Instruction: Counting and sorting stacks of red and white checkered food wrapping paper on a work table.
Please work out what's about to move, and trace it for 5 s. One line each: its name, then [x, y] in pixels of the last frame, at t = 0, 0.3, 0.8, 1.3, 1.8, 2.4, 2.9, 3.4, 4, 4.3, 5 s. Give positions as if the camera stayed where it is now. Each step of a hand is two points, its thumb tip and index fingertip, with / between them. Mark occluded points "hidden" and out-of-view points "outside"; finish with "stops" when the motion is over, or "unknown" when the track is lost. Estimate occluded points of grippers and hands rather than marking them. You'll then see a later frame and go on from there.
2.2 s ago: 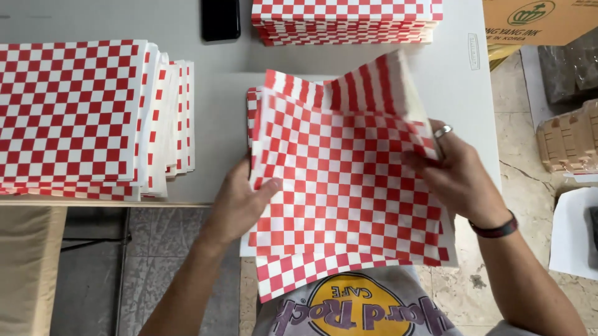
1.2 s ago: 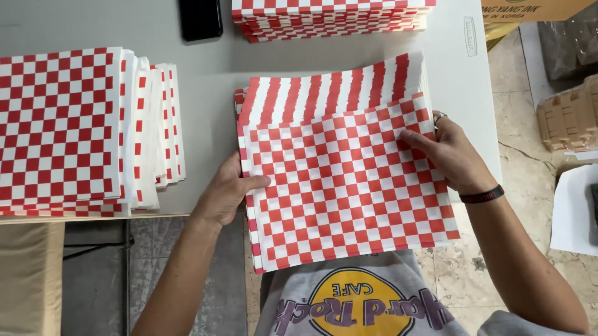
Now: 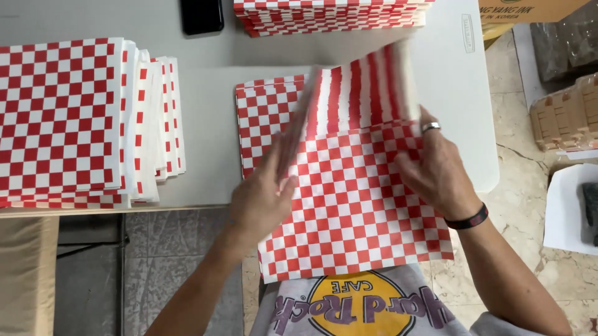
left hand: [296, 182]/[281, 133] [300, 197]/[304, 148] [280, 191]/[298, 138] [283, 172]/[270, 141] [295, 176]/[282, 160] [290, 166]/[275, 169] [276, 157]/[266, 160] [287, 171]/[279, 150] [286, 171]/[272, 135] [295, 190]/[302, 143] [285, 172]/[272, 147]
right hand: [402, 157]/[406, 111] [398, 154]/[402, 118] [402, 155]/[407, 114] [408, 137]/[425, 100] [404, 146]/[418, 129] [416, 99]/[428, 123] [405, 105]/[423, 114] [408, 121]/[410, 109] [410, 122]/[412, 105] [414, 132]/[407, 105] [411, 112]/[421, 102]

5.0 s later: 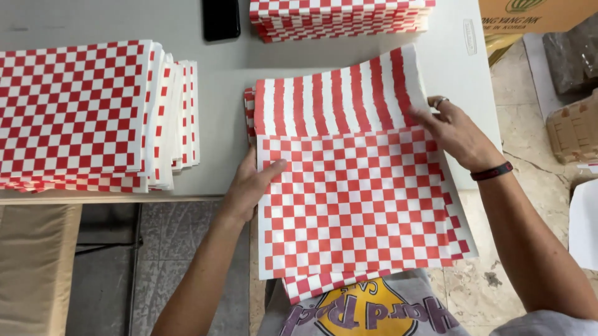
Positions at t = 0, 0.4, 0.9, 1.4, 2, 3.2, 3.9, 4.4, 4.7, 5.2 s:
bundle of red and white checkered paper: [351, 170] [353, 157] [354, 47] [349, 87] [333, 129] [334, 130] [334, 130] [333, 136] [335, 135] [338, 143]
left hand: [290, 161]/[279, 141] [283, 159]/[277, 137] [250, 97]/[241, 82] [264, 115]/[250, 86] [263, 112]/[259, 102] outside [312, 66]/[320, 49] [336, 84]/[330, 75] [328, 70]/[337, 62] [330, 78]/[332, 78]
right hand: [411, 110]/[422, 104] [420, 132]/[421, 98] [463, 82]/[540, 33] [422, 94]/[434, 70] [398, 97]/[397, 96] [456, 87]/[448, 86] [328, 226]/[327, 224] [338, 191]/[319, 206] [334, 189]/[311, 214] [334, 196]/[317, 221]

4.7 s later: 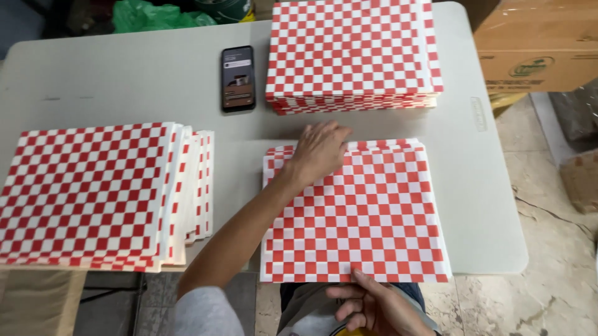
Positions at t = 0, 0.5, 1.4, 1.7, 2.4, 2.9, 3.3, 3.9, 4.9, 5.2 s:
bundle of red and white checkered paper: [351, 211] [355, 219] [350, 212] [347, 214] [351, 223] [346, 219] [349, 224] [351, 229] [275, 234] [408, 156]
single red and white checkered sheet: hidden hidden hidden hidden hidden hidden hidden [351, 117] [381, 281] [349, 236]
left hand: [344, 145]/[351, 136] [346, 153]/[347, 152] [347, 147]/[349, 151] [349, 148]/[349, 148] [349, 147]/[350, 148] [348, 145]/[352, 147] [346, 141]/[350, 143] [338, 90]/[336, 93] [380, 213]/[426, 209] [353, 169]/[376, 163]
right hand: [352, 269]/[328, 295] [352, 276]/[334, 302] [382, 297]/[372, 287] [359, 239]/[354, 219] [368, 162]/[372, 150] [350, 153]/[369, 148] [350, 158]/[369, 153] [347, 159]/[367, 150] [374, 146]/[384, 146] [428, 134]/[419, 140]

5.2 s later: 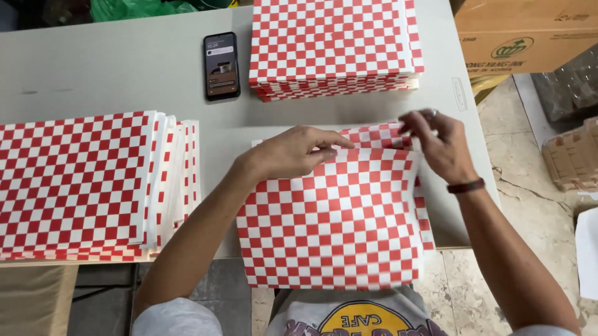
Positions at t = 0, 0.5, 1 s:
bundle of red and white checkered paper: [388, 138] [338, 204] [341, 200]
single red and white checkered sheet: [331, 217] [341, 204] [343, 205]
left hand: [332, 151]/[355, 145] [325, 151]/[328, 131] [296, 298]/[259, 215]
right hand: [405, 114]/[398, 121] [403, 143]/[402, 118] [425, 273]/[436, 211]

